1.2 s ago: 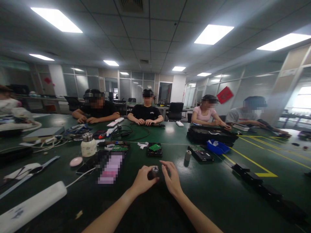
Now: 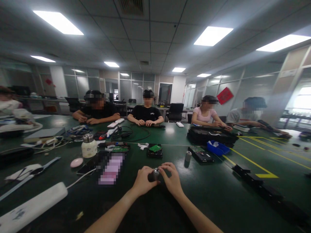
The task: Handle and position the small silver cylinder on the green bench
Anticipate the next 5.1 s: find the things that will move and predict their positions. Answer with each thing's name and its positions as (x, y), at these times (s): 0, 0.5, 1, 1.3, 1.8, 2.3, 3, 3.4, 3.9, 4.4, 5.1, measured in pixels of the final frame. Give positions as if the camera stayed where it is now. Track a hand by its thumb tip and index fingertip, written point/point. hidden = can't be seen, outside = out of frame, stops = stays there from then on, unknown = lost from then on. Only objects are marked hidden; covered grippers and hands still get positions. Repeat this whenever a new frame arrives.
left hand: (159, 183)/(158, 174) (158, 181)/(156, 173) (158, 181)/(156, 172) (158, 181)/(156, 172) (157, 178)/(154, 168) (160, 182)/(159, 174) (160, 177)/(158, 165) (158, 170)/(159, 167) (146, 164)/(147, 163) (146, 169)/(147, 169) (156, 168)/(158, 167)
right hand: (161, 168)/(159, 169) (164, 171)/(163, 172) (170, 167)/(167, 174) (168, 168)/(166, 175) (164, 169)/(163, 170) (161, 169)/(158, 167) (166, 168)/(161, 163) (166, 172)/(165, 180) (166, 174)/(163, 182) (164, 176)/(162, 183) (164, 176)/(162, 183)

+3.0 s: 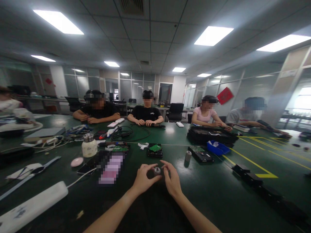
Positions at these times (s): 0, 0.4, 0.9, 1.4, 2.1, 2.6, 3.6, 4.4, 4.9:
left hand: (160, 176)/(158, 165) (158, 170)/(159, 167) (146, 164)/(147, 163) (146, 169)/(147, 169) (156, 167)/(158, 167) (157, 168)/(159, 167) (144, 168)/(148, 173) (157, 165)/(156, 164) (159, 171)/(157, 162)
right hand: (166, 168)/(161, 163) (166, 171)/(165, 180) (166, 174)/(163, 182) (164, 176)/(162, 182) stops

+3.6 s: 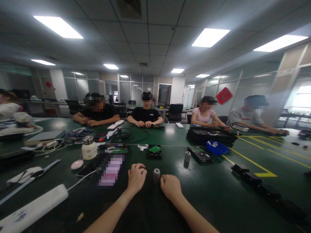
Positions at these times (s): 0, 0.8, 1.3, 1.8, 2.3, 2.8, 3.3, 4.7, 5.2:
left hand: (144, 169)/(148, 174) (157, 166)/(156, 165) (159, 172)/(156, 163) (156, 166)/(155, 163) (148, 172)/(147, 166) (155, 165)/(154, 162) (157, 168)/(158, 167) (160, 179)/(159, 166) (161, 180)/(161, 170)
right hand: (163, 177)/(162, 183) (164, 177)/(162, 184) (163, 176)/(162, 183) (164, 177)/(162, 184) (164, 177)/(162, 183) (164, 177)/(162, 183) (164, 177)/(162, 183) (165, 170)/(161, 169) (161, 169)/(159, 170)

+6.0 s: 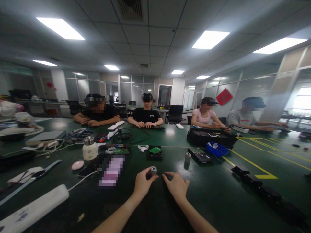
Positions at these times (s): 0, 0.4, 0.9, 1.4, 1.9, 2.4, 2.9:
left hand: (157, 176)/(154, 167) (158, 178)/(158, 168) (158, 179)/(160, 169) (158, 178)/(160, 170) (158, 180)/(162, 174) (158, 178)/(158, 169) (153, 174)/(151, 166)
right hand: (165, 174)/(166, 173) (163, 169)/(161, 166) (160, 172)/(157, 170) (162, 171)/(158, 168) (160, 171)/(157, 171) (164, 168)/(163, 171) (163, 175)/(167, 173)

